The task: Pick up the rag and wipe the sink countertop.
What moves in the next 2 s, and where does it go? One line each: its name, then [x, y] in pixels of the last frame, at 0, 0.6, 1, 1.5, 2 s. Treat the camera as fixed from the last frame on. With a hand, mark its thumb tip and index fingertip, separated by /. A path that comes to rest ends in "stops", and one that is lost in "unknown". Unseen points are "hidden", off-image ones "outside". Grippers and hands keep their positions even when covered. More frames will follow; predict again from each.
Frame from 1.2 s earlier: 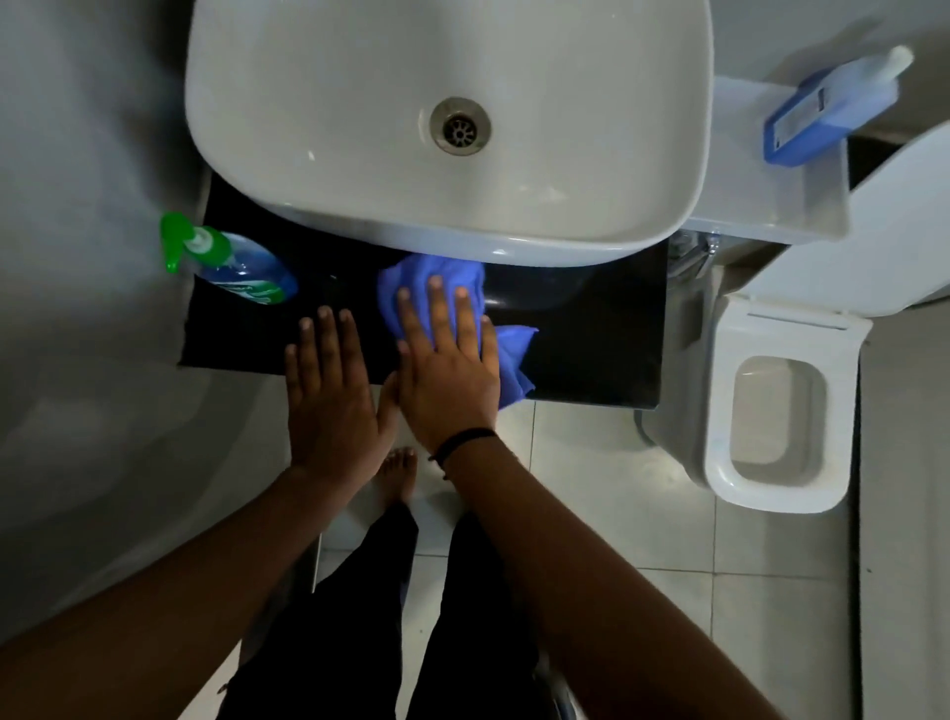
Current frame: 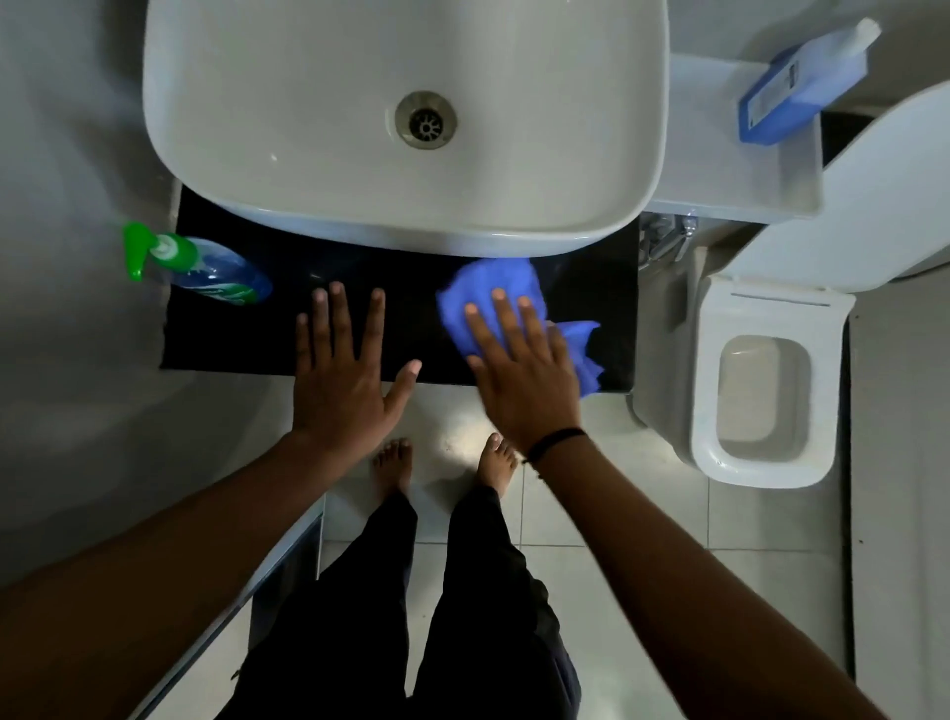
blue cleaning rag: [515, 325] [651, 303] [772, 178] [689, 140] [729, 122]
left hand: [410, 362]/[371, 295] [603, 342]/[597, 280] [698, 253]/[679, 178] [696, 252]/[687, 166] [715, 246]/[709, 151]
right hand: [478, 359]/[484, 309] [621, 309]/[629, 274] [751, 174]/[769, 140] [663, 134]/[684, 107] [740, 149]/[760, 127]

